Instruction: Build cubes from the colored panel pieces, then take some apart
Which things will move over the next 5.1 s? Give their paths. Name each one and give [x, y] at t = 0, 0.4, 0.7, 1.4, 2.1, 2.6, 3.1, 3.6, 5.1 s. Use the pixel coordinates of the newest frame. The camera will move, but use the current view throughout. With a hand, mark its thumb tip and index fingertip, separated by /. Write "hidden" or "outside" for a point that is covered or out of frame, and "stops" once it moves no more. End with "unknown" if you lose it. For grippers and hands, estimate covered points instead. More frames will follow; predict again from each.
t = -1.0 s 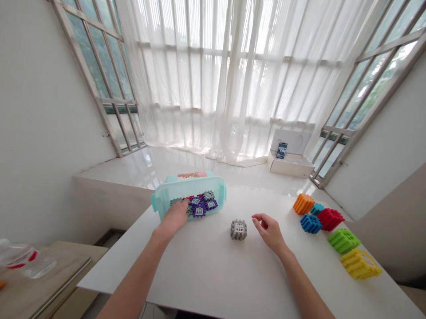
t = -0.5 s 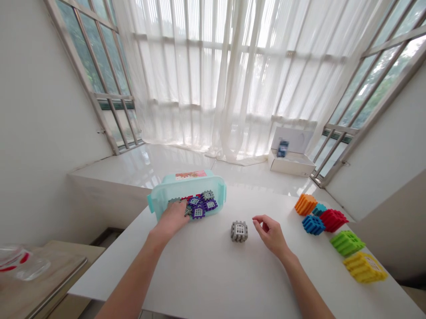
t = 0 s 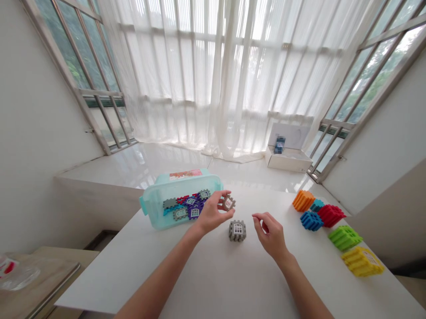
grey window panel: [227, 203] [239, 212] [237, 215] [239, 221] [239, 222] [239, 227] stops
left hand: [234, 210]/[231, 193] [241, 214]/[239, 202] [241, 218]/[240, 215] [242, 221]/[241, 221] [235, 227]/[236, 217] [233, 232]/[236, 223] [231, 232]/[236, 224] [231, 232]/[236, 225] [180, 206]/[185, 199]
right hand: [257, 220]/[253, 218] [247, 228]/[247, 215] [250, 228]/[249, 220] [247, 230]/[245, 214] [248, 230]/[247, 222] [247, 234]/[245, 225] [247, 236]/[244, 226] [247, 235]/[245, 226] [257, 215]/[252, 217]

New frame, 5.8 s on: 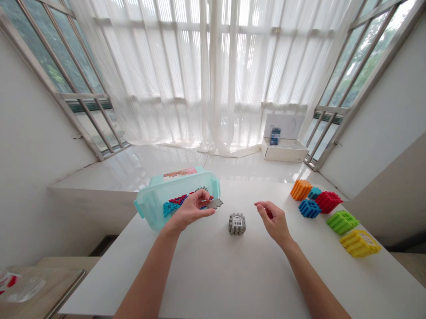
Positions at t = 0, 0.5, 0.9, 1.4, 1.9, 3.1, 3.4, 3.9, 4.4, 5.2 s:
plain grey panel: [214, 203] [241, 219] [241, 211] [239, 216] [238, 216] stops
left hand: [216, 210]/[208, 203] [241, 232]/[241, 216] [238, 213]/[235, 207] [235, 210]/[237, 206] [233, 221]/[235, 212] [232, 225]/[235, 218] [231, 225]/[235, 217] [220, 206]/[221, 205] [207, 198]/[203, 190] [208, 198]/[205, 191]
right hand: [258, 206]/[255, 207] [250, 217]/[251, 215] [251, 215]/[251, 211] [248, 221]/[245, 209] [246, 222]/[245, 214] [245, 226]/[243, 217] [246, 227]/[243, 217] [248, 219]/[246, 212] [253, 209]/[248, 211] [252, 210]/[249, 211]

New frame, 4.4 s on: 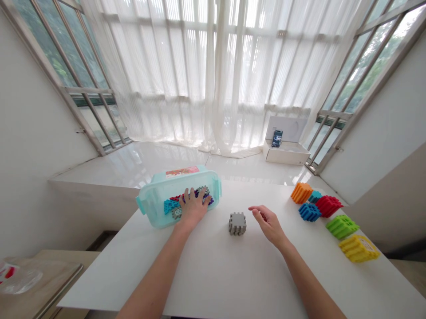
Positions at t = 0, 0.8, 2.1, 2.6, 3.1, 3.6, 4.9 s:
grey window panel: [204, 190] [203, 190] [236, 214] [242, 211] [240, 214] [239, 218] [239, 219]
left hand: [208, 197]/[204, 189] [209, 197]/[206, 190] [238, 211]/[236, 206] [237, 212]/[238, 204] [235, 218]/[237, 209] [233, 222]/[237, 214] [231, 225]/[237, 216]
right hand: [254, 209]/[249, 211] [253, 210]/[250, 212] [246, 226]/[245, 212] [251, 219]/[250, 209] [250, 222]/[247, 213] [248, 226]/[246, 217] [248, 227]/[246, 218]

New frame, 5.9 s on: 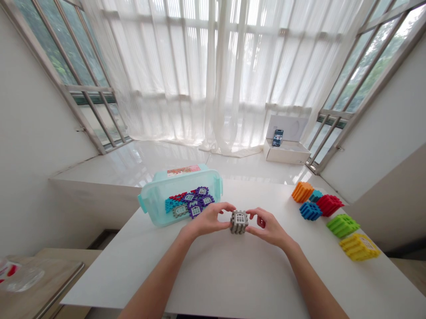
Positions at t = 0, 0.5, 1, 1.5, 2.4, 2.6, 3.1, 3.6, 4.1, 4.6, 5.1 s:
stack of grey panels: [238, 225] [238, 225] [238, 225] [238, 225] [238, 225] [238, 225] [238, 225] [238, 225] [239, 222] [258, 224] [303, 227]
grey window panel: [179, 211] [179, 212] [179, 213] [237, 203] [243, 214] [241, 216] [240, 217] [240, 216] [241, 216] [260, 218] [306, 222]
left hand: [231, 225]/[238, 213] [201, 204]/[205, 202] [179, 217]/[183, 212] [228, 207]/[232, 204] [235, 219]/[238, 216] [234, 220]/[237, 217] [232, 221]/[236, 219] [230, 233]/[234, 206] [234, 236]/[238, 210] [254, 238]/[254, 213] [300, 241]/[295, 217]
right hand: [248, 228]/[246, 216] [261, 206]/[252, 210] [261, 205]/[254, 208] [254, 212]/[250, 211] [250, 221]/[248, 213] [249, 223]/[247, 214] [248, 224]/[246, 215] [253, 217]/[249, 207] [266, 215]/[270, 222] [257, 275]/[258, 282] [273, 283]/[288, 310]

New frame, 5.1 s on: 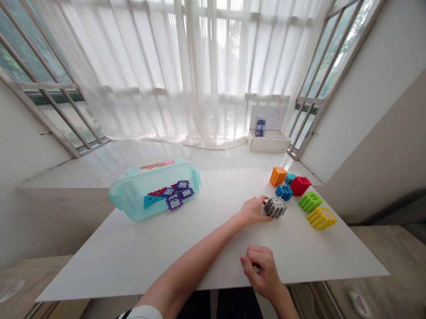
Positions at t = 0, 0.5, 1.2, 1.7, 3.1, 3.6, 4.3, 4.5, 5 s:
stack of grey panels: [274, 208] [291, 206] stops
grey window panel: [277, 203] [294, 202] stops
purple window panel: [175, 203] [175, 203] [175, 203] [175, 204] [216, 211] [216, 211] [217, 213] stops
purple window panel: [187, 192] [187, 192] [187, 192] [187, 192] [187, 192] [186, 193] [205, 204] [215, 212] [217, 212]
left hand: [272, 221]/[269, 200] [290, 219]/[282, 202] [239, 220]/[243, 215] [177, 211]/[179, 195] [207, 199]/[207, 200] [190, 196]/[187, 194] [206, 210]/[206, 201] [218, 219]/[217, 209] [218, 222]/[220, 209]
right hand: [241, 258]/[253, 278] [267, 239]/[264, 264] [263, 238]/[263, 260] [220, 197]/[225, 213] [220, 204]/[226, 212] [219, 207]/[220, 207] [223, 207]/[222, 209] [228, 207]/[224, 208] [225, 216]/[224, 211]

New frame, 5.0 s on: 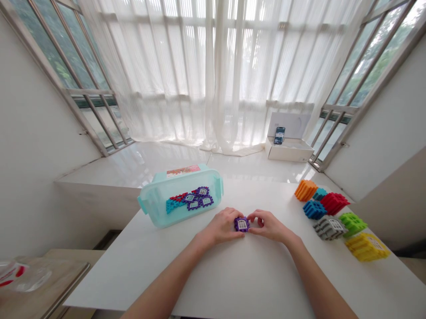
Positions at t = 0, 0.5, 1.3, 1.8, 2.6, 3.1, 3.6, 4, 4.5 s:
purple window panel: [206, 200] [206, 200] [206, 200] [207, 201] [235, 216] [243, 216] stops
left hand: [243, 236]/[244, 221] [237, 235]/[241, 214] [234, 228]/[238, 224] [211, 205]/[208, 203] [237, 224]/[237, 213] [241, 223]/[241, 213] [237, 221]/[240, 217] stops
right hand: [250, 229]/[247, 224] [250, 227]/[248, 222] [249, 230]/[248, 224] [248, 234]/[248, 221] [248, 224]/[246, 215] [248, 222]/[247, 215] [248, 221]/[248, 216] stops

